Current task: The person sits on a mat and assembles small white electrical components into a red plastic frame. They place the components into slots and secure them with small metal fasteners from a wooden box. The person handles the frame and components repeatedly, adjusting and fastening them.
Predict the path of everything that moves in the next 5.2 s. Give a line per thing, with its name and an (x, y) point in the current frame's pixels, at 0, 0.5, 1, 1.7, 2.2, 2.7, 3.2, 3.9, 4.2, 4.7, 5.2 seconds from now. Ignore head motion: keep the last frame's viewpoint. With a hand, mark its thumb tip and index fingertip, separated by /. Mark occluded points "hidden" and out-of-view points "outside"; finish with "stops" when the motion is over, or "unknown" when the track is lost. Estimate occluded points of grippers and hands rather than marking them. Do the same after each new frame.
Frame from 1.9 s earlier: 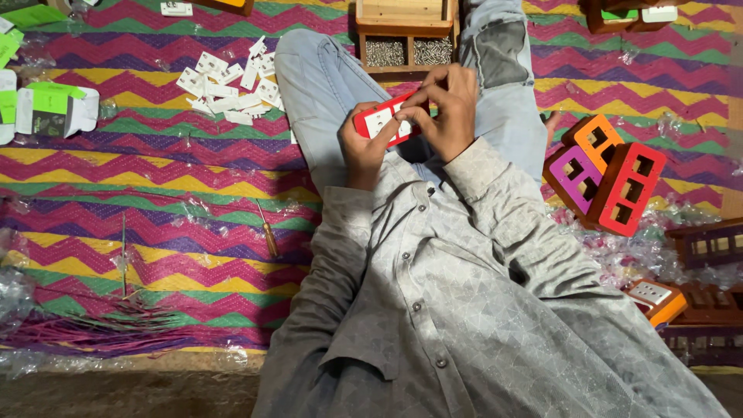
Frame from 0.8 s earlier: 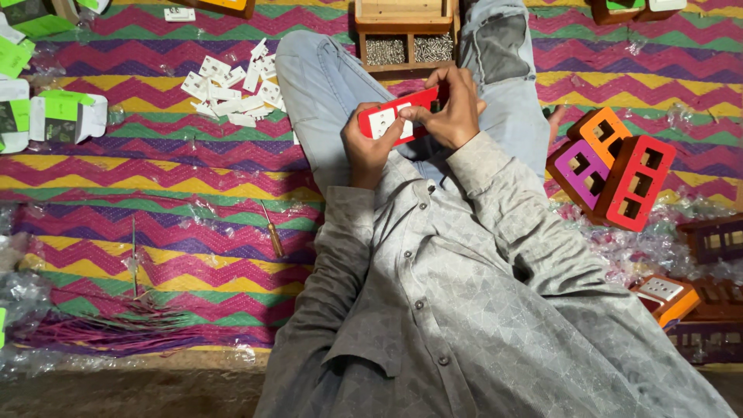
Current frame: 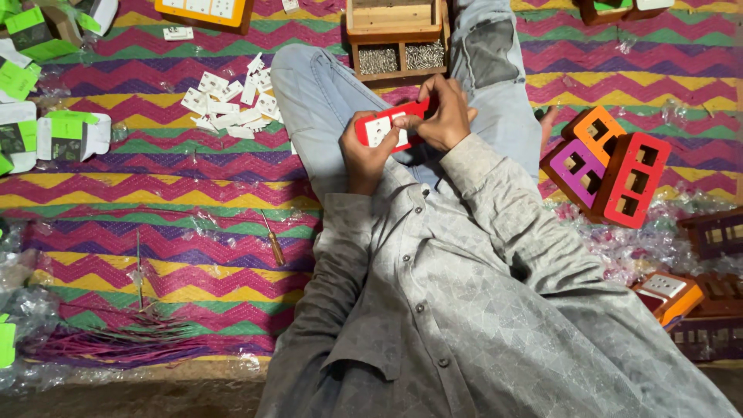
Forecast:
red plastic frame with white socket and switch: (397, 122) (394, 122) (393, 123) (395, 120) (389, 122) (392, 124) (393, 124) (397, 123) (399, 120) (424, 103) (422, 102)
left hand: (395, 129)/(381, 122) (393, 126)/(379, 119) (392, 127)/(377, 121) (402, 130)/(381, 122) (396, 129)/(378, 122) (399, 130)/(379, 125) (400, 132)/(378, 125) (400, 132)/(380, 124) (395, 129)/(376, 121) (421, 133)/(386, 98) (427, 136)/(398, 103)
right hand: (394, 123)/(426, 102) (395, 116)/(428, 102) (393, 120)/(427, 104) (395, 119)/(425, 107) (398, 126)/(407, 112) (401, 123)/(415, 112) (402, 121)/(420, 111) (404, 119)/(431, 104) (409, 107)/(434, 86) (468, 62)/(453, 76) (472, 57)/(448, 76)

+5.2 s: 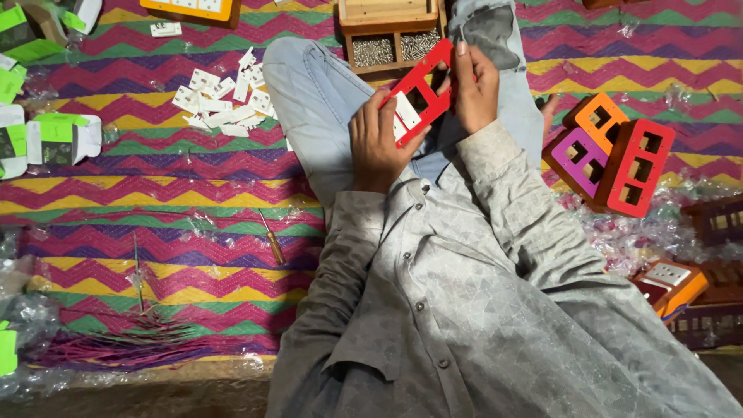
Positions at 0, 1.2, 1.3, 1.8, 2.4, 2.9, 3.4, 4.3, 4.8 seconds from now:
red plastic frame with white socket and switch: (418, 94) (314, 90) (315, 89) (315, 90) (329, 83) (352, 89) stops
left hand: (425, 129)/(393, 96) (295, 115)/(326, 88) (296, 114)/(327, 88) (297, 114)/(330, 88) (312, 108)/(337, 84) (328, 106)/(354, 88) (330, 106)/(356, 87) (323, 109)/(353, 84) (323, 109)/(355, 86)
right hand: (468, 46)/(445, 66) (373, 51)/(372, 51) (373, 51)/(372, 51) (368, 49)/(365, 40) (382, 87)/(377, 74) (376, 100)/(375, 91) (374, 99)/(377, 90) (374, 114)/(373, 89) (374, 114)/(374, 99)

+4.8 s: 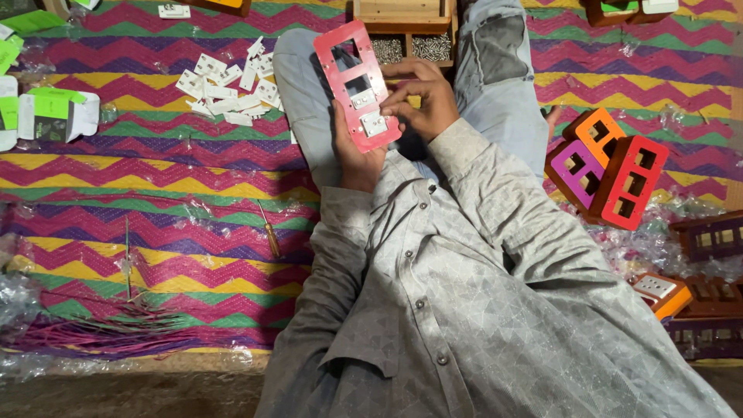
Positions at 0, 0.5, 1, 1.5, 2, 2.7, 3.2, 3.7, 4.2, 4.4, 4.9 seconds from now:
red plastic frame with white socket and switch: (358, 87) (362, 87) (360, 88) (355, 86) (354, 87) (353, 85) (373, 86) (366, 100) (378, 107) (381, 110) (385, 112)
left hand: (331, 105)/(364, 84) (333, 104)/(368, 87) (332, 104)/(363, 85) (329, 106)/(359, 87) (327, 106)/(359, 87) (331, 106)/(360, 88) (359, 107)/(365, 93) (374, 108)/(381, 95) (387, 115)/(387, 102) (391, 117)/(391, 107) (395, 120)/(395, 111)
right hand: (381, 113)/(383, 98) (384, 109)/(384, 95) (382, 111)/(380, 92) (382, 108)/(380, 85) (382, 109)/(379, 92) (386, 98)/(388, 91) (386, 111)/(383, 90) (389, 111)/(378, 88) (424, 53)/(425, 53) (428, 57)/(433, 56) (435, 50)/(433, 48)

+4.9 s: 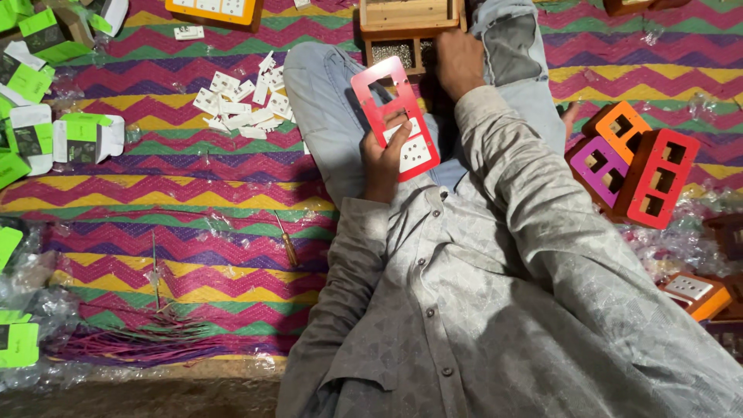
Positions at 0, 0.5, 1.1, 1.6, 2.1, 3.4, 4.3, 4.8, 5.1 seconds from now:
red plastic frame with white socket and switch: (396, 118) (396, 117) (395, 118) (396, 116) (398, 116) (393, 97) (416, 125) (433, 127) (351, 109)
left hand: (407, 126)/(407, 116) (406, 123)/(408, 113) (406, 125)/(408, 115) (409, 123)/(411, 111) (411, 124)/(410, 114) (398, 121)/(362, 101) (440, 146)/(434, 108) (442, 152)/(409, 124) (357, 130)/(343, 103)
right hand: (446, 51)/(444, 49) (439, 48)/(441, 44) (438, 50)/(439, 45) (448, 70)/(442, 61) (425, 129)/(428, 120) (433, 107)/(435, 108) (463, 84)/(459, 100) (477, 61)/(450, 87) (413, 75)/(404, 60)

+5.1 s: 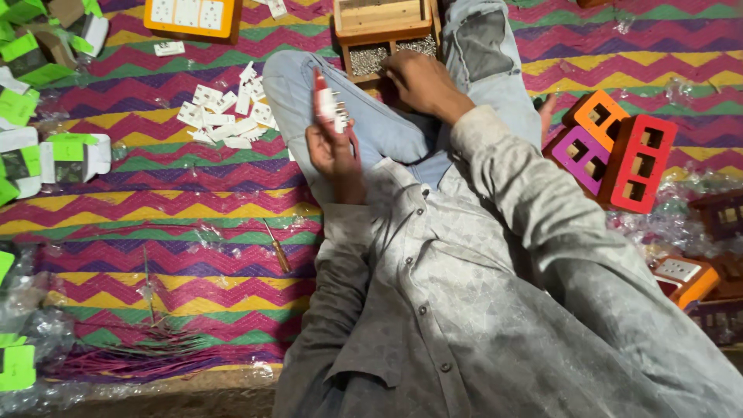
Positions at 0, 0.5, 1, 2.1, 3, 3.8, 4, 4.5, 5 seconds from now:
red plastic frame with white socket and switch: (332, 114) (323, 127) (324, 125) (328, 125) (345, 117) (368, 117) stops
left hand: (339, 134)/(324, 109) (289, 148)/(318, 107) (291, 145)/(323, 105) (293, 144)/(323, 105) (310, 121)/(346, 92) (332, 113)/(361, 89) stops
right hand: (393, 77)/(383, 63) (383, 84)/(375, 72) (385, 74)/(377, 68) (388, 65)/(379, 64) (400, 82)/(397, 74) (383, 109)/(382, 98) stops

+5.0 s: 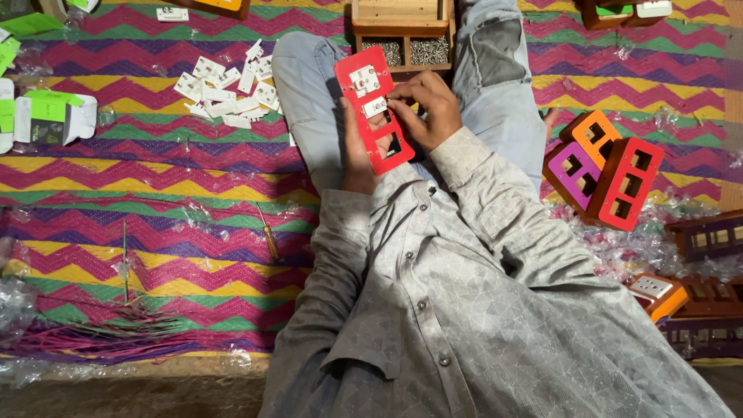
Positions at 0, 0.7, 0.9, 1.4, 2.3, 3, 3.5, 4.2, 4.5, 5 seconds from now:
red plastic frame with white socket and switch: (374, 109) (374, 110) (374, 109) (374, 107) (369, 110) (369, 110) (368, 112) (369, 111) (407, 94) (434, 96)
left hand: (340, 102)/(377, 84) (342, 101)/(368, 92) (342, 103)/(371, 86) (340, 100)/(370, 79) (332, 103)/(361, 79) (330, 104)/(359, 79) (327, 108)/(356, 82) (342, 112)/(370, 98) (366, 108)/(377, 95) (406, 117)/(405, 101)
right hand: (394, 104)/(395, 96) (395, 106)/(396, 92) (395, 104)/(396, 93) (395, 103)/(395, 91) (386, 121)/(391, 101) (387, 125)/(391, 111) (386, 127)/(397, 113) (385, 158)/(376, 106) (437, 86)/(425, 88) (477, 61)/(461, 75)

